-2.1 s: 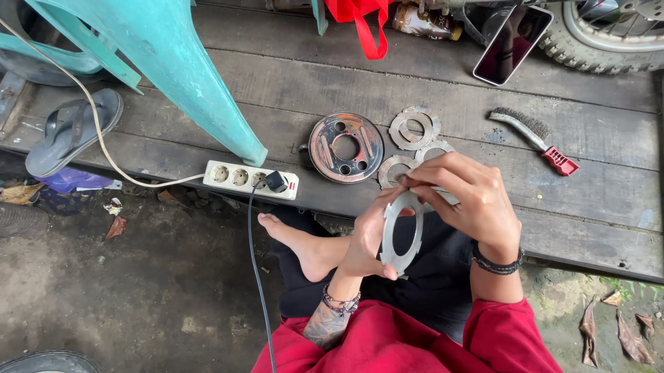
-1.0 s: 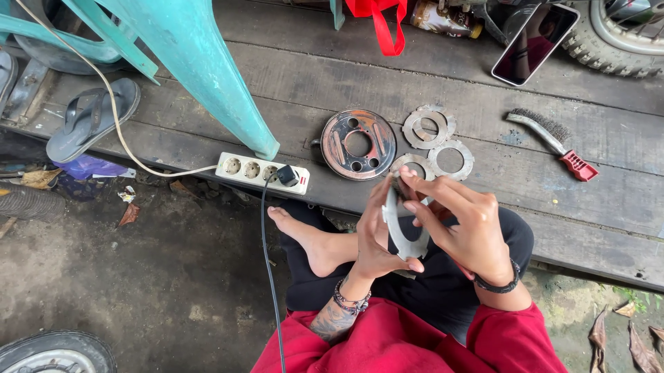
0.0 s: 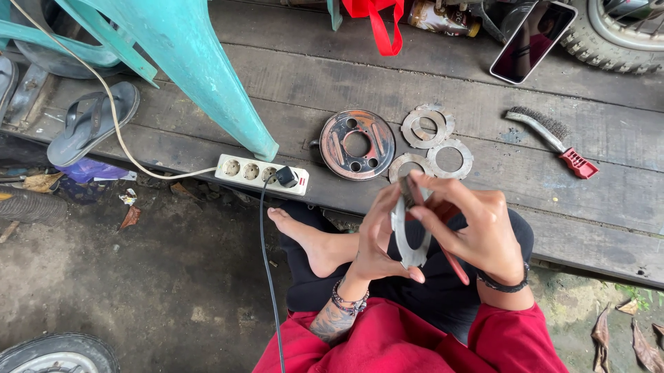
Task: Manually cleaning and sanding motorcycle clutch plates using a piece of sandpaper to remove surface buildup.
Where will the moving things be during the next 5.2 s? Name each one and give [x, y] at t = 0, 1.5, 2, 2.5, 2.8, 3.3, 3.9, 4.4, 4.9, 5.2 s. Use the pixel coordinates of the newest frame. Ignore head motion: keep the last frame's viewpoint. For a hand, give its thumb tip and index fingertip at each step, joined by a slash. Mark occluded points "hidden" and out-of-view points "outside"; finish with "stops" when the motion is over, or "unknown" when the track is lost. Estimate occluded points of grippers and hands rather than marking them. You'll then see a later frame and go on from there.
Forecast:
toothed steel clutch plate: [412, 226] [407, 226] [405, 222] [403, 232] [402, 235] [404, 241] [399, 218] [403, 216] [386, 210] [386, 215]
small red-handled wire brush: [427, 218] [423, 226] [402, 219] [413, 205] [428, 189] [410, 207] [458, 204] [435, 233] [419, 238] [421, 218]
left hand: [424, 282]/[401, 183] [420, 288]/[399, 181] [412, 284]/[403, 175] [367, 239]/[398, 212] [358, 228]/[419, 208] [360, 228]/[418, 218] [353, 253]/[386, 175] [369, 215]/[401, 190] [347, 229]/[389, 183] [351, 242]/[392, 188]
right hand: [417, 211]/[414, 177] [422, 233]/[416, 223] [400, 240]/[399, 237] [402, 217]/[394, 212] [421, 200]/[411, 188] [407, 218]/[389, 211] [463, 213]/[475, 199] [441, 244]/[439, 220] [422, 247]/[418, 221] [426, 232]/[426, 208]

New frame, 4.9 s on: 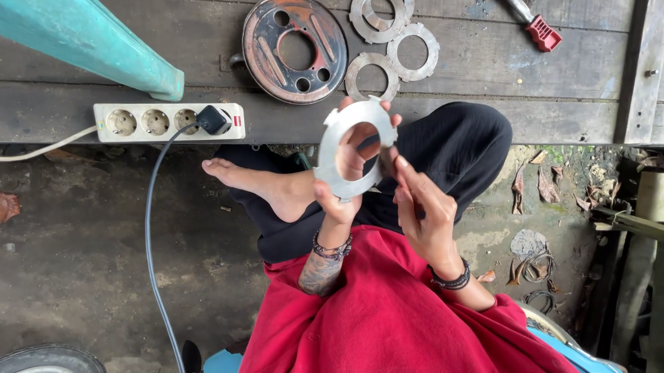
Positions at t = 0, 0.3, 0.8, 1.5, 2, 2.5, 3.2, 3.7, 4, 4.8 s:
toothed steel clutch plate: [356, 149] [358, 161] [359, 166] [335, 165] [339, 164] [345, 165] [354, 149] [376, 162] [370, 163] [369, 163]
small red-handled wire brush: [399, 176] [401, 151] [402, 153] [387, 181] [385, 190] [401, 163] [376, 187] [386, 160] [380, 164] [363, 199]
left hand: [311, 194]/[350, 99] [321, 215]/[359, 111] [313, 214]/[352, 121] [335, 245]/[317, 116] [356, 249]/[327, 116] [347, 237]/[331, 122] [314, 158]/[349, 109] [341, 182]/[391, 108] [337, 186]/[389, 113] [332, 189]/[387, 110]
right hand: [403, 184]/[398, 156] [408, 168]/[408, 138] [409, 170]/[407, 140] [397, 187]/[391, 182] [392, 187]/[396, 194] [411, 162]/[410, 163] [383, 194]/[392, 172] [391, 171]/[387, 154] [385, 174]/[381, 163] [368, 205]/[361, 197]

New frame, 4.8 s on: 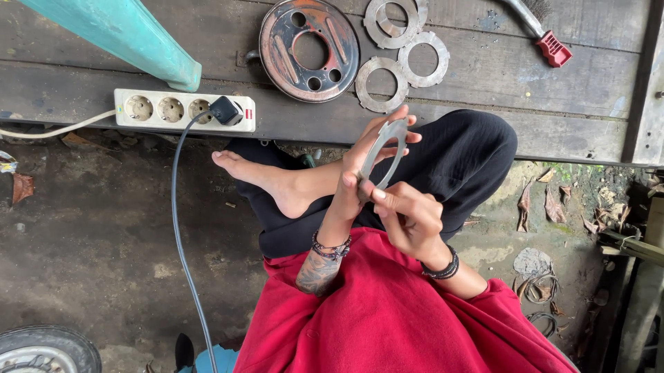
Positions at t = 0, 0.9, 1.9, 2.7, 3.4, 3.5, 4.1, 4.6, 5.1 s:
toothed steel clutch plate: [383, 157] [381, 157] [375, 156] [362, 162] [343, 158] [343, 160] [347, 150] [359, 159] [355, 162]
small red-handled wire brush: [373, 194] [379, 180] [374, 175] [391, 138] [380, 155] [392, 147] [374, 192] [402, 183] [378, 182]
left hand: [345, 180]/[403, 107] [349, 177]/[404, 106] [341, 171]/[395, 106] [326, 204]/[348, 93] [279, 178]/[346, 96] [285, 183]/[348, 103] [343, 197]/[332, 101] [323, 199]/[350, 101] [334, 198]/[347, 105]
right hand: [377, 200]/[372, 192] [382, 191]/[379, 180] [379, 186]/[374, 170] [402, 152]/[395, 132] [395, 168]/[383, 153] [403, 158]/[390, 139] [386, 200]/[373, 188] [415, 192]/[408, 179] [390, 194]/[390, 186]

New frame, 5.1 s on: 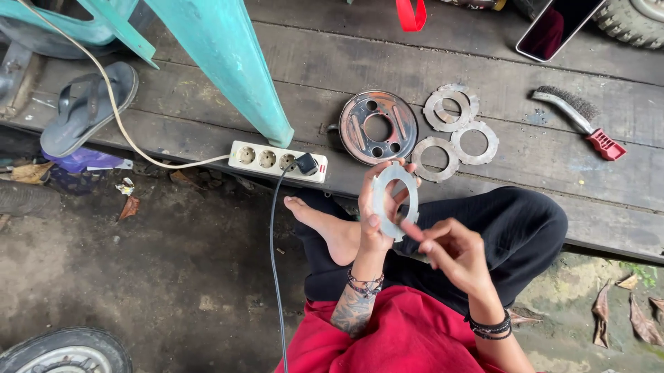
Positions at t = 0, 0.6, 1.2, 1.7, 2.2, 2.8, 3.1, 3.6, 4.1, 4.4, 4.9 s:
toothed steel clutch plate: [394, 201] [384, 193] [389, 199] [390, 196] [395, 198] [408, 203] [409, 205] [415, 208] [417, 207] [420, 206] [424, 210]
small red-handled wire brush: [414, 232] [447, 217] [425, 220] [423, 224] [428, 218] [426, 212] [431, 209] [429, 214] [418, 223] [408, 232] [451, 202]
left hand: [376, 223]/[392, 163] [342, 200]/[381, 158] [344, 203]/[386, 168] [348, 206]/[388, 165] [360, 212]/[400, 169] [380, 215]/[421, 177] [383, 217]/[424, 178] [390, 222]/[428, 181] [390, 222]/[429, 181] [391, 222]/[434, 180] [392, 229]/[436, 183]
right hand: [424, 243]/[424, 237] [451, 238]/[448, 212] [433, 242]/[416, 245] [431, 241]/[412, 252] [438, 236]/[418, 246] [443, 221]/[428, 234] [443, 221]/[427, 237] [440, 225]/[424, 239] [430, 231]/[418, 245] [422, 238]/[413, 251] [459, 216]/[436, 228]

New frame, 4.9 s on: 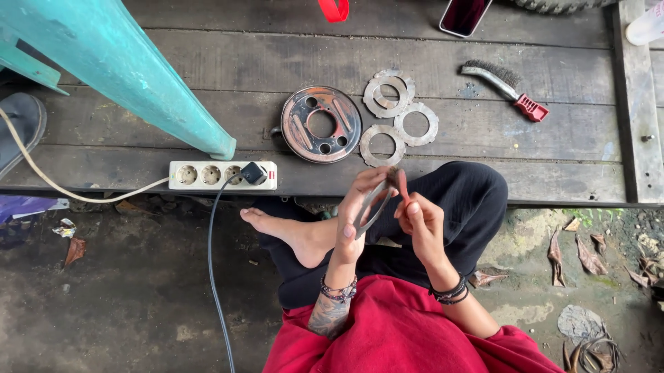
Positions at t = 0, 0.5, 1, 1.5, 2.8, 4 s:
small red-handled wire brush: [403, 190] [382, 214] [398, 202] [406, 196] [405, 197] [382, 221]
left hand: [346, 231]/[382, 175] [346, 230]/[390, 176] [347, 235]/[393, 179] [354, 242]/[395, 183] [363, 241]/[403, 180] [355, 238]/[395, 177]
right hand: [412, 202]/[394, 218] [393, 221]/[382, 234] [406, 212]/[389, 224] [411, 208]/[393, 221] [415, 210]/[393, 222] [391, 224]/[381, 235]

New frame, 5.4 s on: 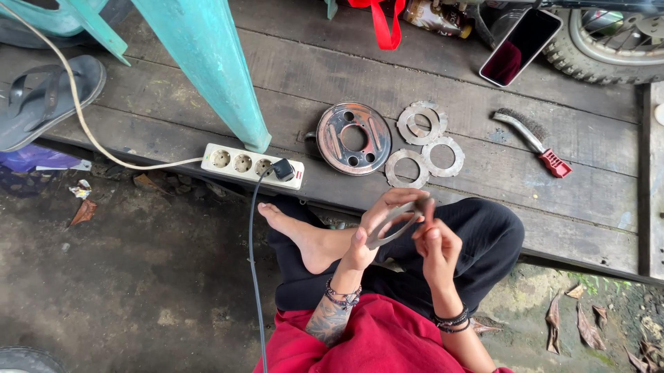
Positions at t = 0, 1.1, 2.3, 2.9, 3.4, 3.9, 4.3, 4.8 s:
toothed steel clutch plate: [395, 224] [354, 187] [365, 196] [376, 200] [381, 204] [399, 214] [397, 214] [372, 210]
small red-handled wire brush: [428, 216] [396, 220] [399, 205] [382, 218] [416, 208] [405, 221] [386, 236] [385, 246]
left hand: [356, 232]/[415, 196] [310, 185]/[346, 151] [330, 207]/[367, 169] [342, 204]/[374, 173] [349, 206]/[381, 177] [384, 221]/[412, 195] [379, 216]/[412, 193] [353, 213]/[384, 187]
right hand: [435, 227]/[413, 237] [405, 243]/[406, 223] [401, 224]/[405, 199] [387, 233]/[388, 214] [423, 222]/[415, 213] [413, 228]/[394, 234] [395, 242]/[383, 249] [386, 257]/[385, 263]

